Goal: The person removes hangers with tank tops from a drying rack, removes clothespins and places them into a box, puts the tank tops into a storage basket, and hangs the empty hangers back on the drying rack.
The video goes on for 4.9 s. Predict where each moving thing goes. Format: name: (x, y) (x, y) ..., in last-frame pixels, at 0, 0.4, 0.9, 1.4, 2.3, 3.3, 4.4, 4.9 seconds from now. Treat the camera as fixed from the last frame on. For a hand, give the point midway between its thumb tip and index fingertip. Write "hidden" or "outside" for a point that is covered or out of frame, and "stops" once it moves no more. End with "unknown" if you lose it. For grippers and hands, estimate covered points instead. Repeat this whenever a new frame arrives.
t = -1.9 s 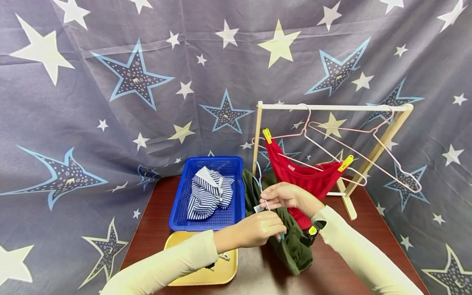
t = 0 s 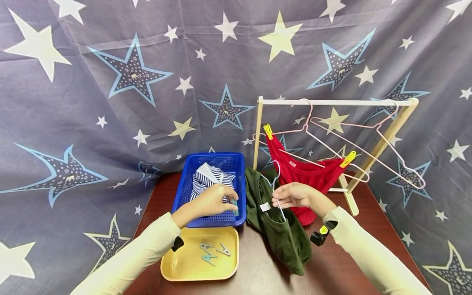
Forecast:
teal clothespin: (235, 206) (222, 219) (211, 239) (205, 251) (220, 256) (222, 260) stops
left hand: (232, 204) (215, 213) (206, 231) (199, 245) (211, 252) (211, 255) (214, 252) (215, 249)

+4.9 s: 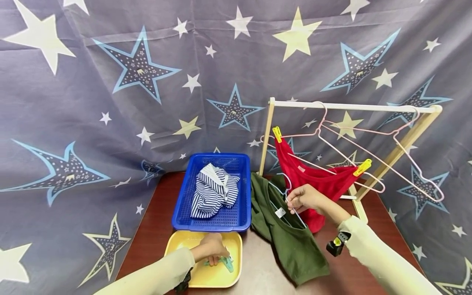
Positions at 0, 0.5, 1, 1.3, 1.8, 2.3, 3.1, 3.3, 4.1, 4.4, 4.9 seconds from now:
olive green tank top: (288, 232) (288, 232) (290, 232) (291, 232) (293, 224) (293, 216) (293, 219) (292, 218) (290, 219) stops
light blue wire hanger: (290, 205) (288, 204) (288, 201) (292, 198) (297, 192) (300, 185) (297, 187) (296, 186) stops
left hand: (217, 254) (223, 246) (230, 228) (232, 213) (237, 189) (244, 173) (260, 181) (259, 182) (257, 182) stops
right hand: (281, 203) (279, 200) (276, 196) (279, 194) (287, 185) (295, 181) (291, 182) stops

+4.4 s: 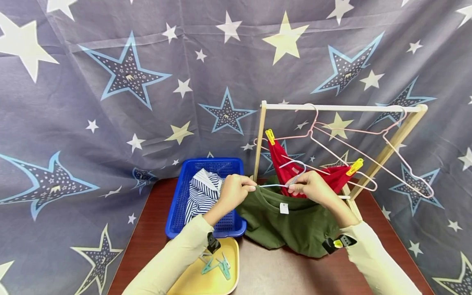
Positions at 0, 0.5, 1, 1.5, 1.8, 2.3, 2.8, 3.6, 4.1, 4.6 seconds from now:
light blue wire hanger: (288, 188) (288, 189) (289, 187) (295, 186) (299, 185) (299, 183) (297, 181) (291, 177) (286, 170) (284, 158)
left hand: (250, 185) (250, 184) (243, 182) (235, 181) (232, 180) (228, 179) (232, 178) (238, 181) (244, 189) (254, 204)
right hand: (282, 188) (283, 186) (287, 185) (292, 183) (297, 182) (301, 179) (298, 176) (291, 173) (287, 165) (290, 153)

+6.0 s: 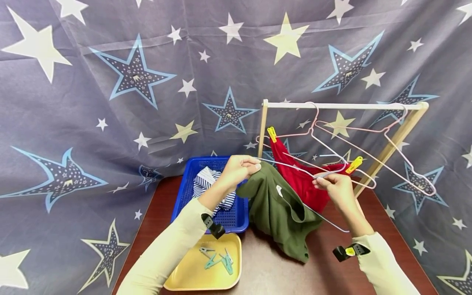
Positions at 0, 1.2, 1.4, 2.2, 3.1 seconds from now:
olive green tank top: (277, 206) (273, 183) (271, 177) (260, 148) hidden
left hand: (255, 166) (251, 125) (248, 118) (237, 76) unknown

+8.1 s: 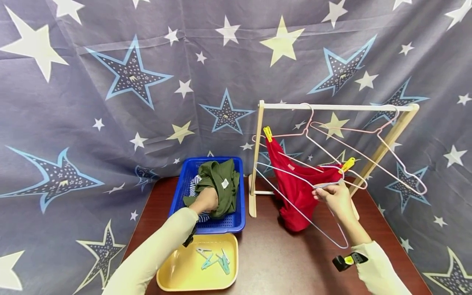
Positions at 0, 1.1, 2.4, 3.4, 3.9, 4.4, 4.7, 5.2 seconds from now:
light blue wire hanger: (308, 195) (308, 197) (317, 177) (380, 139) (411, 147) (395, 153) (384, 149) (370, 142)
left hand: (208, 204) (187, 219) (238, 196) stops
right hand: (309, 188) (309, 189) (320, 171) (391, 126) (422, 131) (403, 139) (388, 137) (372, 132)

